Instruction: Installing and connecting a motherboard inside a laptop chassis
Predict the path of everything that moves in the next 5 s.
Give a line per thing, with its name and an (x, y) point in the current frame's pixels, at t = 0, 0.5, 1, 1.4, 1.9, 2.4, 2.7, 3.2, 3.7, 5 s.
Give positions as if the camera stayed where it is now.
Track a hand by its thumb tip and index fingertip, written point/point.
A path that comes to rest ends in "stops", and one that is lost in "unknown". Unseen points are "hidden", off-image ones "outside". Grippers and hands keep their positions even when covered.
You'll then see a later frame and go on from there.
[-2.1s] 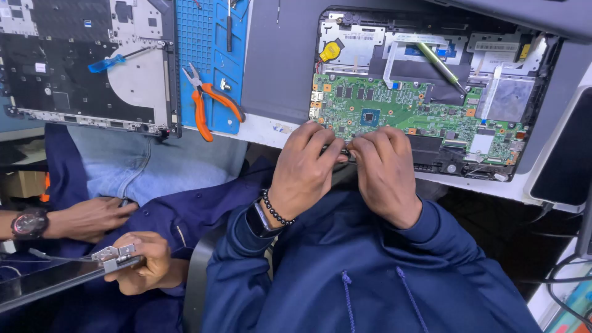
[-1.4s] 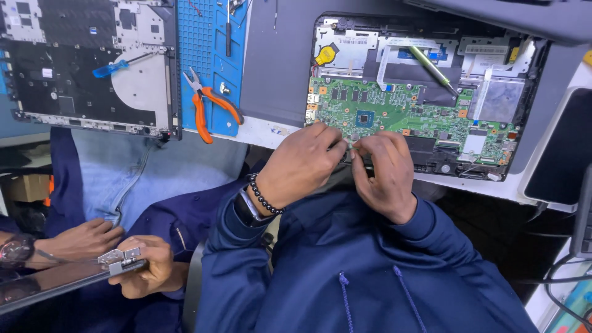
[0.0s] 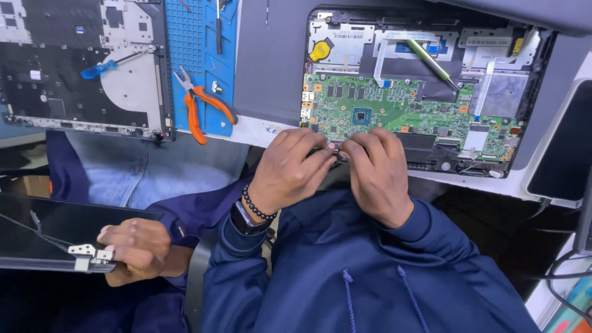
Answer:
short black connector cable: (338, 151) (335, 151) (338, 152) (337, 151) (339, 152) (338, 150) (338, 152) (335, 149) (339, 152) (327, 144)
left hand: (334, 155)/(329, 151) (333, 161)/(330, 145) (336, 159)/(334, 141) (337, 155)/(330, 145) (338, 156)/(332, 147) (330, 161)/(331, 146) (332, 150)/(330, 141) (327, 154)/(329, 147) (334, 157)/(333, 144) (326, 145)/(320, 135)
right hand: (343, 148)/(343, 144) (341, 148)/(343, 145) (343, 151)/(343, 145) (355, 152)/(345, 143) (347, 150)/(346, 145) (348, 151)/(348, 148) (348, 149)/(345, 146) (345, 147)/(342, 141) (345, 150)/(346, 147) (344, 139)/(331, 140)

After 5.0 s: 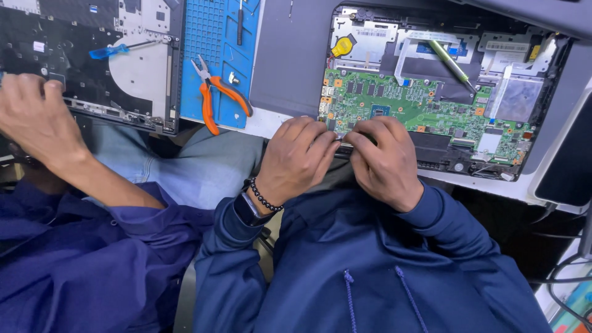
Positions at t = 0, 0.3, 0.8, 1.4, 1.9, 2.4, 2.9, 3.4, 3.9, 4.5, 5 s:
short black connector cable: (341, 142) (340, 145) (339, 146) (338, 145) (339, 148) (339, 149) (339, 149) (339, 149) (338, 147) (338, 147) (325, 143)
left hand: (341, 143)/(335, 133) (341, 149)/(332, 138) (344, 156)/(331, 136) (342, 155)/(330, 137) (345, 151)/(334, 139) (342, 154)/(334, 139) (341, 153)/(334, 137) (328, 153)/(335, 138) (338, 155)/(334, 142) (334, 145)/(333, 140) (309, 145)/(321, 135)
right hand: (359, 138)/(346, 138) (352, 140)/(348, 139) (349, 149)/(346, 141) (350, 148)/(345, 142) (345, 147)/(345, 141) (347, 147)/(347, 142) (345, 148)/(346, 143) (340, 145)/(349, 142) (342, 152)/(345, 142) (346, 152)/(345, 145) (348, 149)/(339, 149)

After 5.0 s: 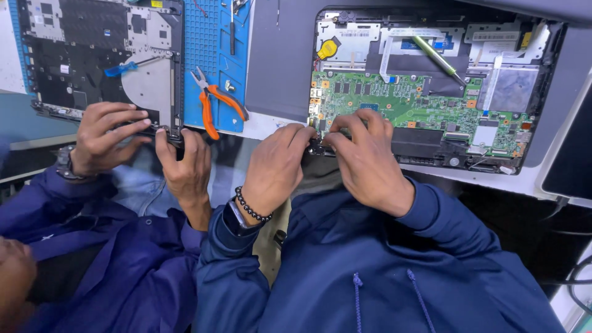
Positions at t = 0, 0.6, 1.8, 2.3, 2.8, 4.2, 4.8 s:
short black connector cable: (317, 140) (321, 136) (324, 130) (276, 103) (280, 101) stops
left hand: (301, 143)/(312, 132) (295, 135)/(311, 134) (320, 122)/(323, 114) (278, 92)/(275, 84) (352, 157)/(341, 125) (360, 130)/(374, 66) (361, 131)/(382, 60)
right hand: (339, 144)/(329, 145) (346, 139)/(337, 142) (335, 132)/(330, 134) (430, 146)/(428, 142) (462, 176)/(460, 174) (520, 93)/(545, 61) (436, 64)/(443, 44)

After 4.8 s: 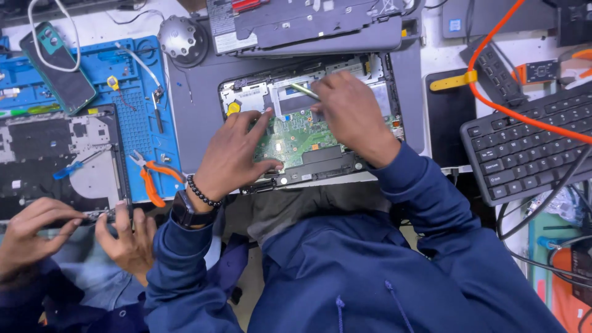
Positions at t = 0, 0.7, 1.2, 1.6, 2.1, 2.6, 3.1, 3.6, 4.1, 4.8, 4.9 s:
green precision screwdriver: (312, 94) (306, 94) (413, 69) (411, 73) (408, 78) (405, 83) stops
left hand: (277, 168)/(270, 112) (282, 170)/(278, 114) (280, 171)/(271, 108) (274, 135)/(259, 118) (274, 116)/(258, 124) (271, 109)/(255, 121) (265, 110)/(251, 125) (273, 139)/(257, 121) (275, 135)/(259, 120) (290, 144)/(268, 118) (289, 146)/(267, 119)
right hand: (313, 104)/(312, 89) (324, 103)/(313, 96) (424, 87)/(420, 72) (366, 102)/(379, 77) (358, 102)/(372, 69) (377, 112)/(374, 105) (369, 134)/(371, 119) (370, 134)/(371, 121) (377, 143)/(376, 118) (368, 138)/(371, 115) (374, 131)/(376, 115)

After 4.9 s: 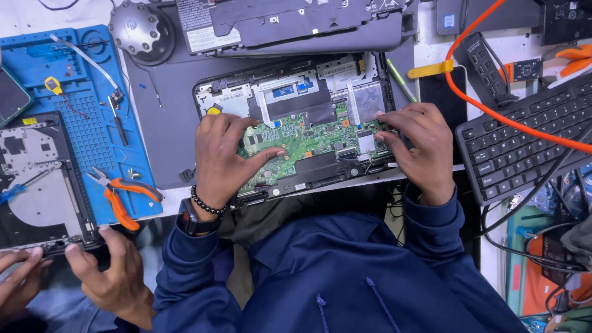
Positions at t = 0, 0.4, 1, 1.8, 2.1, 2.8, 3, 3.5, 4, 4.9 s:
left hand: (283, 151)/(257, 122) (283, 148)/(257, 120) (278, 151)/(253, 124) (280, 142)/(269, 127) (287, 136)/(278, 125) (277, 132)/(275, 117) (282, 136)/(277, 119) (278, 132)/(281, 121) (275, 119)/(280, 112) (266, 113)/(257, 115)
right hand: (374, 132)/(378, 116) (365, 117)/(361, 117) (359, 124)/(362, 123) (367, 122)/(367, 125) (377, 117)/(368, 120) (380, 116)/(370, 121) (379, 118)/(366, 122) (377, 117)/(364, 123) (379, 117)/(366, 123) (369, 107)/(360, 111)

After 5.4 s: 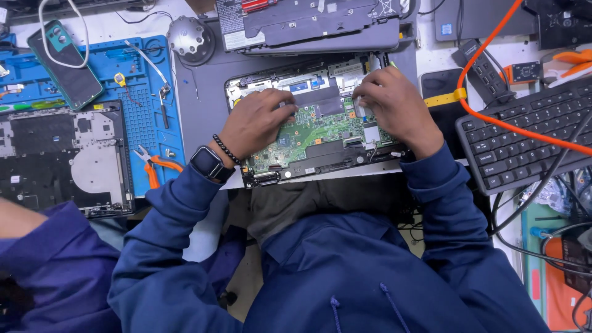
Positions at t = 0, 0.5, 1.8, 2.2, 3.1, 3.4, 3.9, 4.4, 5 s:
left hand: (296, 116)/(292, 111) (288, 116)/(288, 110) (284, 148)/(269, 112) (281, 146)/(268, 117) (280, 131)/(272, 113) (279, 122)/(272, 109) (264, 121)/(261, 106) (239, 148)/(244, 112) (251, 143)/(242, 116)
right hand: (360, 99)/(359, 99) (358, 96)/(360, 97) (368, 133)/(373, 115) (366, 131)/(373, 117) (390, 113)/(382, 108) (397, 108)/(391, 107) (383, 115)/(390, 109) (372, 129)/(381, 115) (375, 118)/(383, 111)

